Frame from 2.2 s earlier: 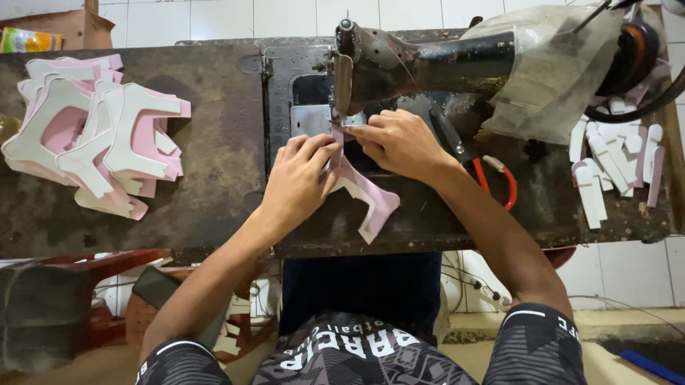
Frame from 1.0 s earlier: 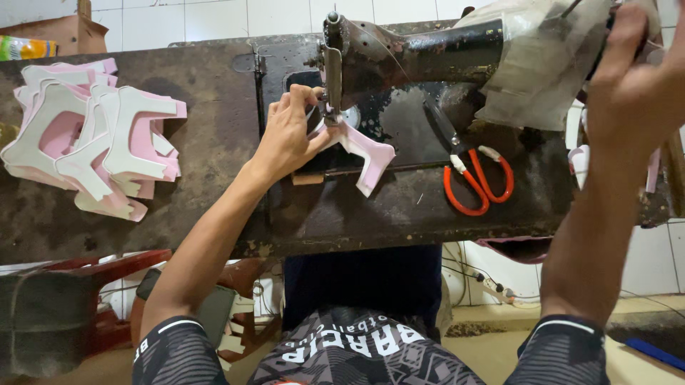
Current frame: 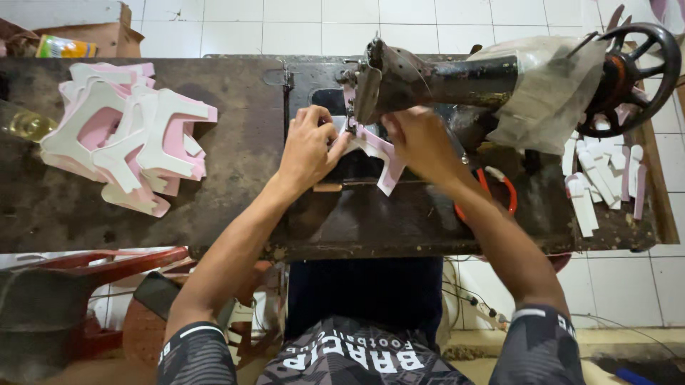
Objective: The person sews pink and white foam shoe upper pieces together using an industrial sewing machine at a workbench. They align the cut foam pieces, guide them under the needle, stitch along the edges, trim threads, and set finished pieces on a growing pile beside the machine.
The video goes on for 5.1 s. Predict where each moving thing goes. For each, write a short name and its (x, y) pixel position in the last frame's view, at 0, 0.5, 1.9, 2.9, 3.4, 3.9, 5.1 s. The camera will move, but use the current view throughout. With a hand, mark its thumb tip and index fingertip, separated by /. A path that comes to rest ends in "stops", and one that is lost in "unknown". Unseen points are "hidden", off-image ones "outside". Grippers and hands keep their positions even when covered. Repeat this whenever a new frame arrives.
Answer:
pink and white foam shoe upper with long strap: (366, 139) (355, 176) (326, 174) (306, 145) (310, 142) (311, 141) (308, 122)
left hand: (347, 139)/(332, 143) (338, 179)/(325, 189) (296, 170)/(295, 189) (356, 175)/(346, 140) (354, 180)/(348, 162) (353, 180)/(343, 169) (343, 167)/(351, 142)
right hand: (384, 117)/(383, 106) (452, 125)/(450, 113) outside (383, 145)/(382, 139) (368, 149)/(373, 147) (364, 150)/(370, 150) (660, 60)/(665, 44)

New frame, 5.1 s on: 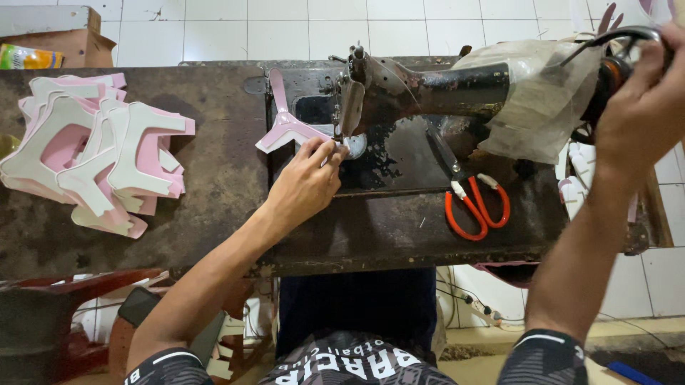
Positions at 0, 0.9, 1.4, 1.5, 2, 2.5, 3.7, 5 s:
pink and white foam shoe upper with long strap: (298, 130) (314, 105) (285, 139) (286, 152) (326, 171) (326, 181) (349, 130) (300, 149)
left hand: (335, 175)/(342, 150) (321, 166)/(327, 151) (336, 175)/(331, 154) (343, 177)/(334, 155) (333, 159)/(329, 148) (331, 164)/(322, 145) (330, 153)/(327, 126) (344, 174)/(331, 153)
right hand: (652, 61)/(657, 45) (379, 106)/(381, 79) (379, 117)/(372, 99) (379, 116)/(372, 99) (374, 116)/(366, 96) (369, 118)/(362, 111) (373, 103)/(360, 87) (373, 102)/(361, 94)

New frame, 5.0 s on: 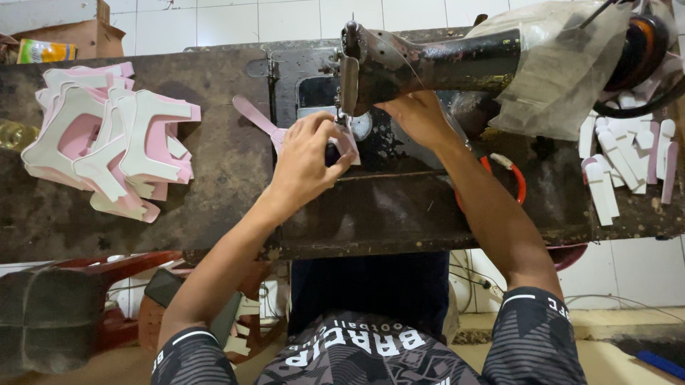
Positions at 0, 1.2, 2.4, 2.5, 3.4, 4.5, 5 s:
pink and white foam shoe upper with long strap: (305, 135) (289, 87) (296, 97) (299, 101) (282, 95) stops
pink and white foam shoe upper: hidden hidden hidden hidden (367, 198) (353, 189) (343, 208)
left hand: (350, 159)/(336, 138) (332, 123)/(321, 94) (329, 95)/(318, 72) (313, 93)/(296, 71) (348, 183)/(345, 158) (351, 207)/(321, 172) (350, 166)/(350, 177)
right hand: (379, 83)/(367, 75) (673, 9)/outside (388, 98)/(395, 107) (385, 102)/(396, 106) (360, 176)/(364, 159) (379, 176)/(379, 163) (371, 187)/(356, 177)

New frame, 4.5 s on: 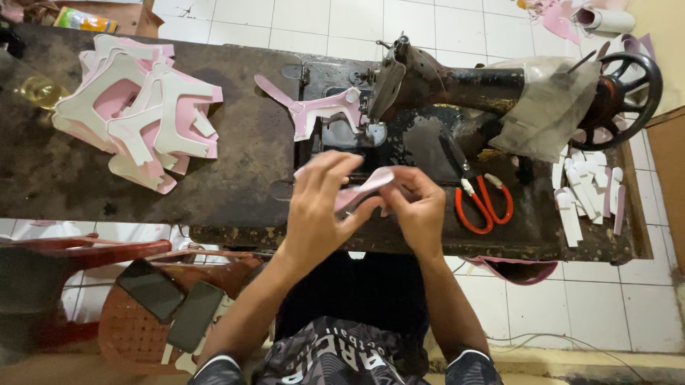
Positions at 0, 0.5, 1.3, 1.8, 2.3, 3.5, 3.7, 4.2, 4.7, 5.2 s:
pink and white foam shoe upper: (366, 190) (352, 209) (300, 210) (243, 278) (246, 277) (274, 260) (276, 254) (286, 247) (310, 188) (326, 193)
left hand: (368, 202)/(349, 165) (367, 169)/(362, 181) (295, 226)/(285, 208) (232, 284)/(210, 270) (230, 275)/(216, 263) (257, 258)/(248, 238) (262, 258)/(249, 237) (262, 237)/(262, 216) (299, 201)/(295, 186) (307, 207)/(308, 196)
right hand: (386, 185)/(386, 174) (378, 193)/(365, 183) (314, 215)/(315, 206) (270, 259)/(269, 253) (273, 249)/(275, 246) (296, 222)/(304, 213) (299, 217)/(305, 209) (313, 204)/(323, 199) (323, 187)/(324, 168) (328, 204)/(327, 194)

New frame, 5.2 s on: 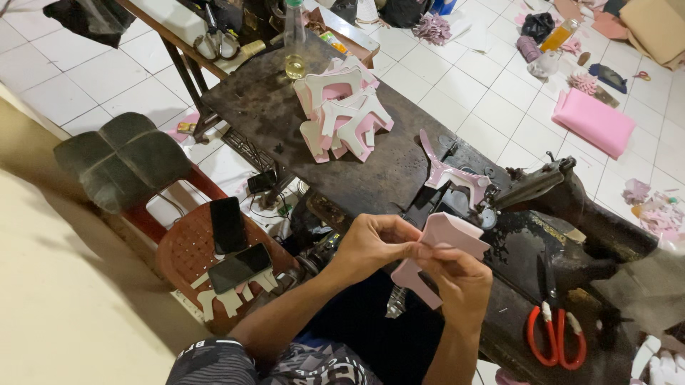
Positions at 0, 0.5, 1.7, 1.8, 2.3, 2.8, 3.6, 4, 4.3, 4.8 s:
pink and white foam shoe upper with long strap: (454, 174) (454, 174) (454, 174) (454, 174) (454, 174) (454, 174) (454, 174) (466, 181) (469, 180) (467, 175)
pink and white foam shoe upper: (435, 248) (429, 245) (461, 288) (483, 312) (533, 309) (472, 273) (469, 269) (480, 261) stops
left hand: (420, 247)/(421, 241) (408, 251)/(409, 240) (461, 276)/(459, 270) (484, 302)/(482, 293) (518, 295)/(518, 289) (458, 246)/(459, 245) (444, 256)/(453, 247) (453, 251)/(460, 242) (452, 247)/(458, 239) (452, 241)/(456, 233)
right hand: (425, 259)/(429, 251) (423, 255)/(427, 249) (443, 299)/(450, 294) (485, 324)/(489, 324) (603, 345)/(617, 345) (481, 253)/(491, 254) (470, 246)/(476, 242) (520, 215)/(543, 190) (502, 220)/(523, 200) (495, 231)/(500, 218)

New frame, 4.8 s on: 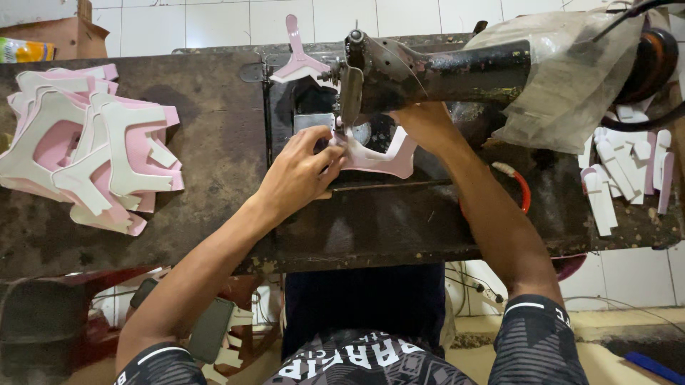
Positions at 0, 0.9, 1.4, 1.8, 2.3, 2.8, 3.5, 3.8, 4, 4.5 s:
pink and white foam shoe upper with long strap: (306, 66) (309, 51) (299, 58) (295, 52) (376, 194) outside (661, 62) outside hidden hidden
pink and white foam shoe upper: (375, 160) (376, 143) (376, 143) (376, 143) (376, 143) (376, 143) (376, 143) (376, 143) (376, 143) (388, 129)
red-handled scissors: (484, 171) (475, 167) (418, 148) (449, 149) (471, 174) stops
left hand: (340, 163)/(337, 152) (341, 79)/(350, 66) (347, 64)/(341, 32) (323, 28)/(328, 0) (434, 223)/(431, 216) (569, 198)/(600, 193) (534, 166)/(550, 160) (461, 166)/(467, 163) (350, 144)/(354, 136) (360, 147)/(365, 123)
right hand: (380, 105)/(376, 85) (471, 187)/(489, 147) (396, 162)/(431, 147) (424, 157)/(453, 138) (439, 223)/(448, 199) outside outside (684, 152)/(683, 147) (428, 177)/(438, 153) (404, 160)/(418, 112)

